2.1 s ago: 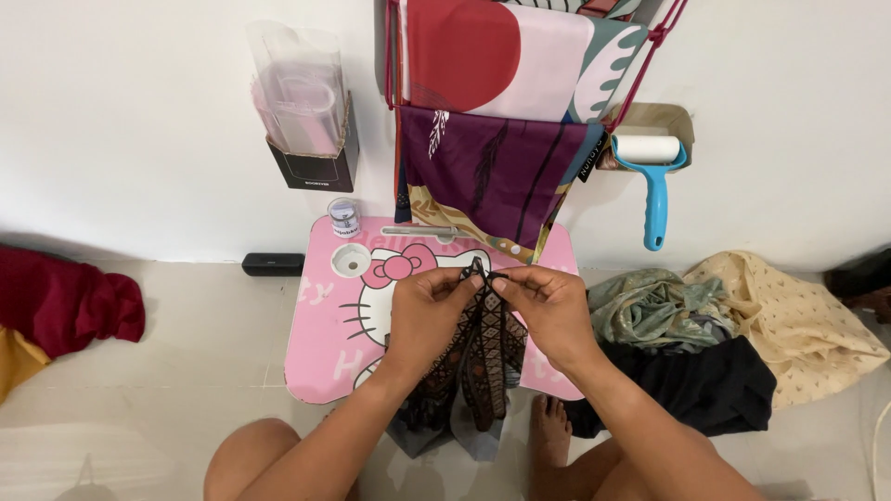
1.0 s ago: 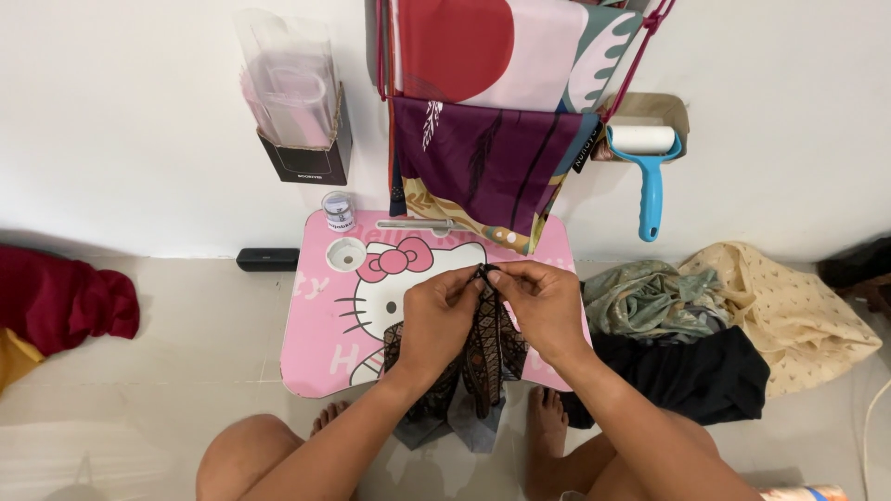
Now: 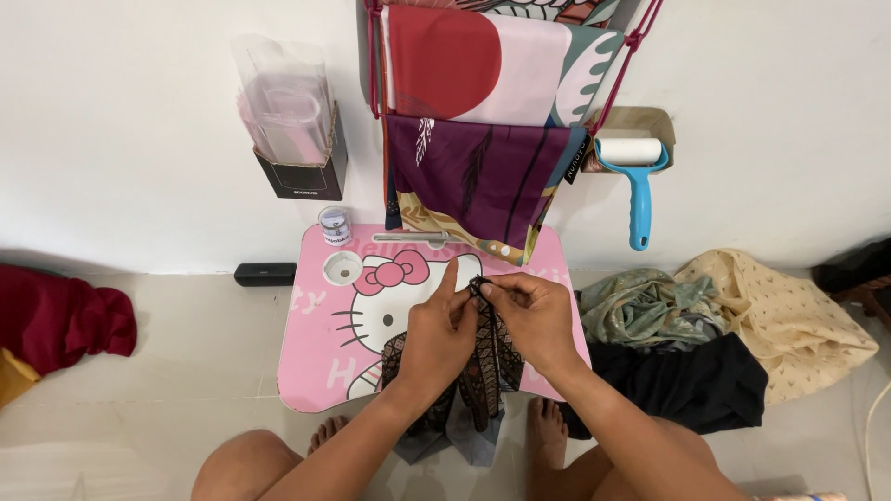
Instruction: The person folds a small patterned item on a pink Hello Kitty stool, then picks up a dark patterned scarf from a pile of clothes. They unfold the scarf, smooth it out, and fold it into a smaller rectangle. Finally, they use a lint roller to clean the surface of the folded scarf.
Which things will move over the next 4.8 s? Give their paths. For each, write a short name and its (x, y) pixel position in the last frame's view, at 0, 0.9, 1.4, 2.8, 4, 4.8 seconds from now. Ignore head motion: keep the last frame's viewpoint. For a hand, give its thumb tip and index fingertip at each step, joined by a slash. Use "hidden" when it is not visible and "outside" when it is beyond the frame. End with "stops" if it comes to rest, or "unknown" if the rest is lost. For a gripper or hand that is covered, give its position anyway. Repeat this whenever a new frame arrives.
dark patterned scarf with geometric border: (464, 383) (461, 382) (460, 383) (458, 396) (481, 389) (547, 411)
left hand: (470, 307)/(452, 264) (467, 288)/(474, 277) (455, 293)/(477, 284) (488, 325)/(487, 320) (494, 334)/(508, 336) (452, 381)/(448, 381)
right hand: (484, 287)/(483, 277) (479, 284)/(476, 279) (465, 304)/(476, 281) (493, 317)/(488, 301) (561, 300)/(559, 297) (716, 343)/(719, 334)

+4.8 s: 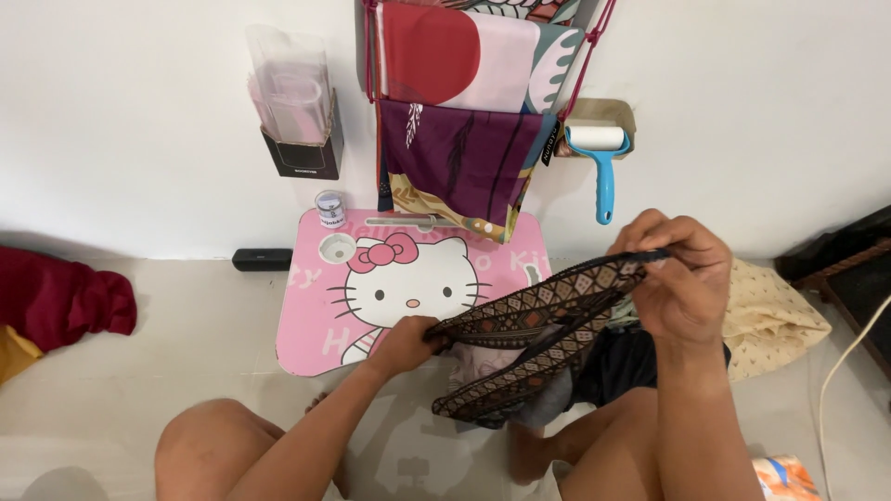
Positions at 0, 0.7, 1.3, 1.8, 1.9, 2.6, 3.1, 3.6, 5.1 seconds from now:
dark patterned scarf with geometric border: (522, 348) (506, 370) (447, 337) (436, 327) (437, 326) (428, 318) (430, 315) (423, 307) (428, 313)
left hand: (441, 340)/(437, 341) (334, 337)/(327, 339) (242, 286)/(236, 273) (225, 271)/(233, 265) (221, 272)/(233, 264) (213, 270)/(224, 270) (222, 264)/(234, 259) (197, 263)/(210, 254) (195, 258)/(209, 251)
right hand: (645, 258)/(647, 250) (705, 304)/(715, 291) (639, 285)/(644, 275) (636, 264)/(641, 256) (636, 260)/(640, 254) (630, 244)/(633, 241) (642, 244)/(644, 237) (646, 243)/(648, 235) (626, 242)/(630, 233)

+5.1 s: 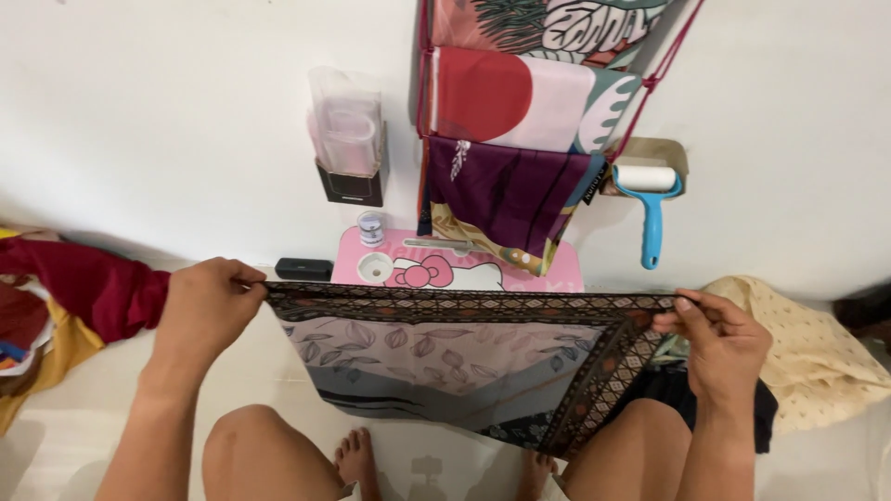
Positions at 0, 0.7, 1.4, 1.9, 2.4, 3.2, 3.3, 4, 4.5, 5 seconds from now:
dark patterned scarf with geometric border: (466, 359) (471, 349) (468, 349) (468, 350) (467, 349) (457, 360) (453, 361) (448, 340) (451, 320) (449, 307)
left hand: (251, 290)/(263, 282) (263, 293)/(278, 296) (276, 302)/(284, 294) (273, 282)/(268, 260) (265, 287)/(260, 264) (228, 311)/(223, 290) (213, 312)/(206, 280) (333, 270)/(333, 264) (351, 263)/(352, 255) (351, 252)/(353, 241)
right hand: (676, 300)/(680, 290) (701, 285)/(704, 288) (709, 287)/(711, 288) (706, 290)/(709, 292) (710, 291)/(713, 290) (764, 334)/(772, 335) (788, 332)/(794, 332) (587, 281)/(588, 280) (564, 274)/(565, 272) (548, 246)/(556, 250)

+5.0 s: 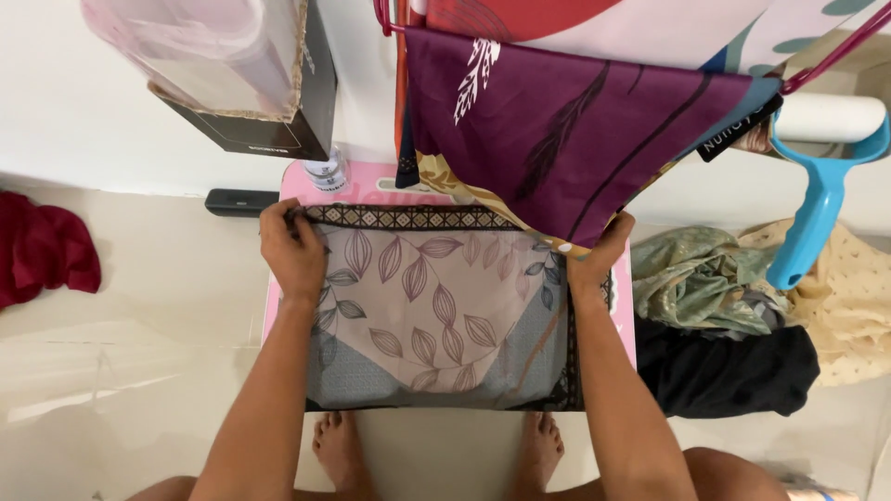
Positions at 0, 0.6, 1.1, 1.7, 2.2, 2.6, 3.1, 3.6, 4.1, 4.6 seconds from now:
dark patterned scarf with geometric border: (443, 309) (443, 311) (444, 331) (452, 356) (448, 358) (446, 357) (442, 351) (442, 336) (448, 337) (450, 340)
left hand: (292, 220)/(292, 206) (290, 227)/(288, 212) (268, 252)/(269, 241) (283, 336)/(288, 327) (283, 353)/(278, 327) (285, 362)/(267, 330) (346, 324)/(308, 289) (314, 307)/(283, 273) (300, 317)/(277, 308) (302, 321)/(274, 299)
right hand: (594, 213)/(605, 218) (601, 233)/(603, 233) (638, 251)/(639, 252) (619, 323)/(617, 330) (609, 332)/(618, 324) (613, 335)/(619, 330) (537, 329)/(564, 295) (593, 312)/(615, 287) (596, 322)/(607, 316) (586, 342)/(603, 348)

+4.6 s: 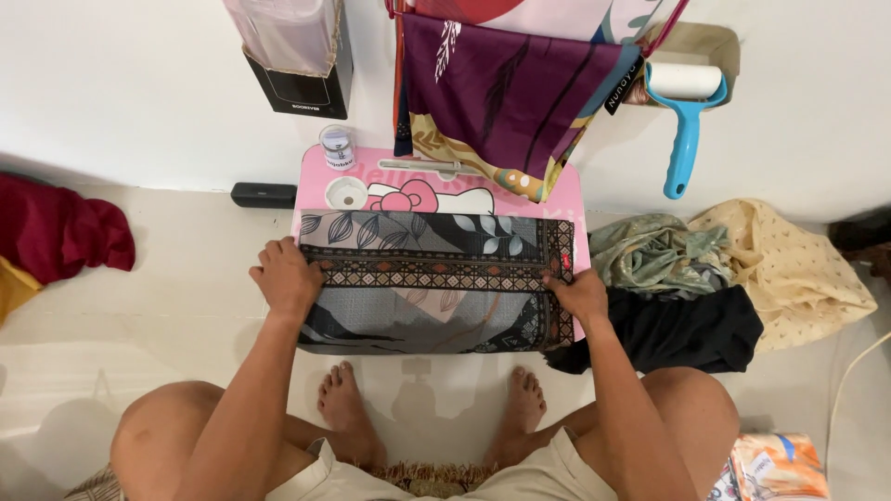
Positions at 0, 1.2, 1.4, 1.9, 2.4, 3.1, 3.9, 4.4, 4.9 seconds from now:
dark patterned scarf with geometric border: (436, 281) (428, 299) (429, 294) stops
left hand: (315, 266)/(293, 247) (552, 291)/(530, 280) (579, 293)/(537, 275) (533, 282)/(522, 278) (542, 276)/(523, 264) (537, 286)/(518, 263) (528, 281)/(514, 263) stops
right hand: (547, 281)/(563, 290) (527, 360)/(531, 348) (515, 352)/(522, 341) (536, 331)/(543, 341) (516, 314)/(537, 313) (551, 317)/(556, 315) (518, 348)/(518, 333) (550, 321)/(527, 324) (533, 352)/(549, 347)

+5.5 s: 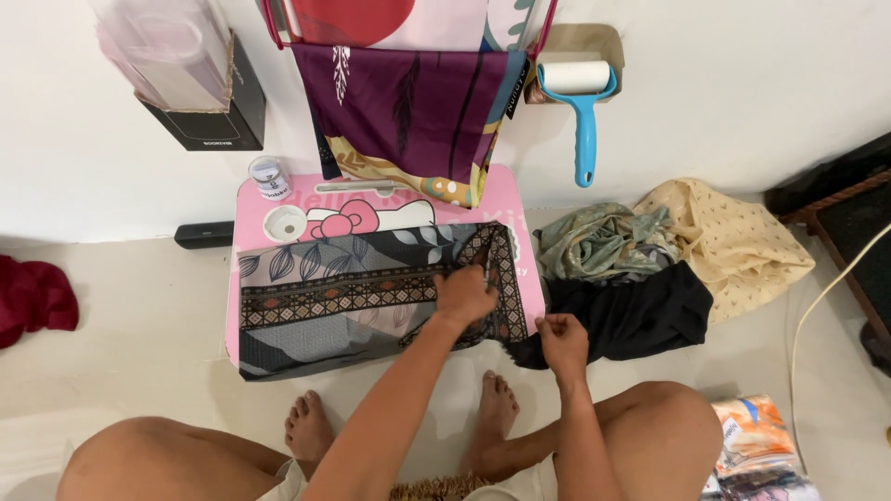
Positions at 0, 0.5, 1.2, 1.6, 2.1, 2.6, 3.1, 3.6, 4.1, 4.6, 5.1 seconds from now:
left hand: (495, 289)/(485, 287) (487, 282)/(480, 276) (561, 371)/(549, 344) (350, 315)/(353, 295) (270, 323)/(273, 307) (278, 324)/(271, 304) (267, 315)/(269, 306) (262, 308)/(261, 305) (262, 309)/(260, 303) (249, 314)/(251, 309) (267, 335)/(268, 313)
right hand: (539, 318)/(546, 318) (529, 296)/(535, 301) (500, 278)/(516, 246) (514, 298)/(498, 272) (511, 293)/(506, 280) (508, 288)/(503, 281) (495, 295)/(494, 280) (391, 319)/(400, 285) (448, 283)/(445, 277) (518, 280)/(506, 267) (510, 302)/(498, 285)

